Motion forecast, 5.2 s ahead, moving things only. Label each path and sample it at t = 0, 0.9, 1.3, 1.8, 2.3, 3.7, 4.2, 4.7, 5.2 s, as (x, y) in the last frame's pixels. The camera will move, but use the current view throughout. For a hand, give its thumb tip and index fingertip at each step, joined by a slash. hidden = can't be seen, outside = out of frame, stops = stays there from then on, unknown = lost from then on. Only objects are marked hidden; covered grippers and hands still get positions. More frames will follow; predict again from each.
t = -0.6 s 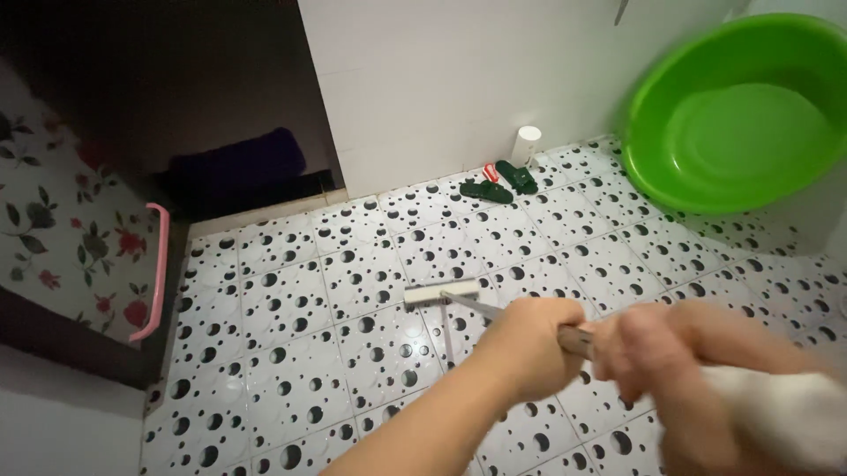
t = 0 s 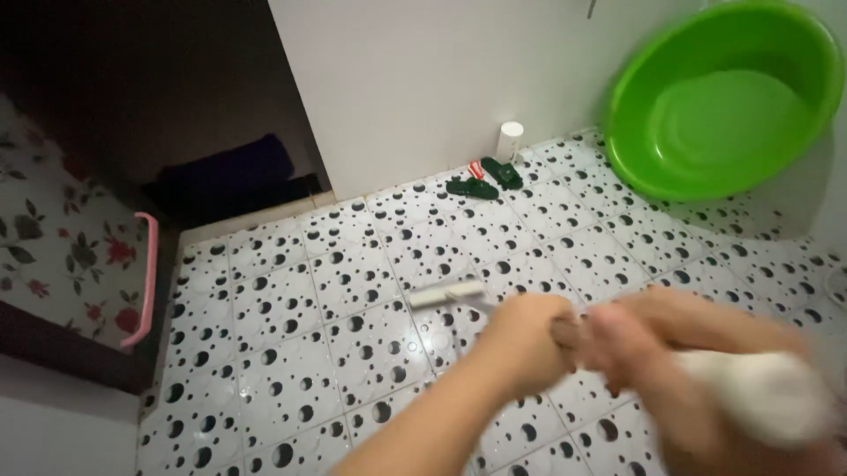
long-handled white floor squeegee brush: (484, 307) (596, 348) (569, 336) (584, 358) (526, 324) (247, 255) (197, 231) (198, 238) (147, 240)
left hand: (573, 344)/(564, 337) (744, 358)/(714, 368) (645, 372)/(619, 379) (728, 365)/(705, 371) (555, 363)/(549, 369) (330, 275)/(324, 277) (315, 214)/(311, 224) (296, 256)/(282, 262) (269, 198)/(267, 230)
right hand: (611, 317)/(602, 348) outside (703, 416)/(698, 426) outside (566, 434)/(579, 451) (289, 262)/(298, 280) (248, 120)/(270, 174) (237, 244)/(252, 264) (201, 87)/(230, 158)

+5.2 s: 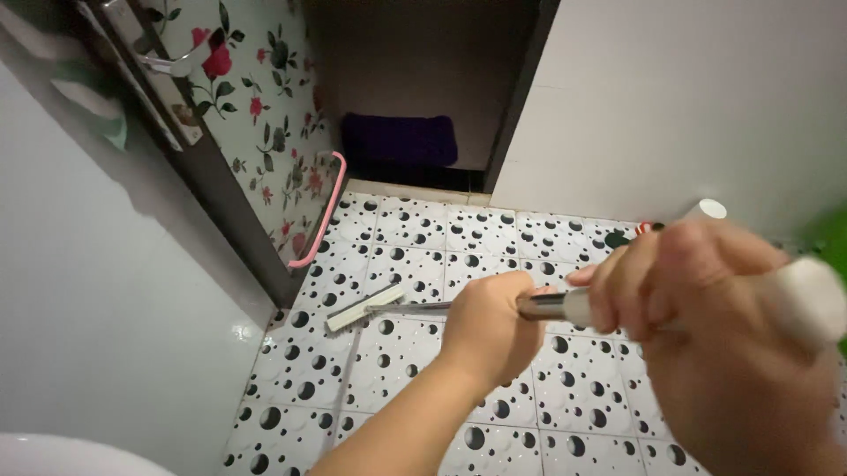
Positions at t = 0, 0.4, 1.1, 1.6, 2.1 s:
long-handled white floor squeegee brush: (437, 308) (395, 298) (398, 299) (397, 302) (370, 293)
left hand: (551, 287)/(528, 318) (483, 300)/(463, 322) (494, 298)/(474, 323) (497, 309)/(481, 321) (446, 316)/(425, 329)
right hand: (685, 219)/(673, 318) (526, 301)/(528, 362) (536, 293)/(534, 356) (555, 262)/(555, 339) (431, 354)/(438, 385)

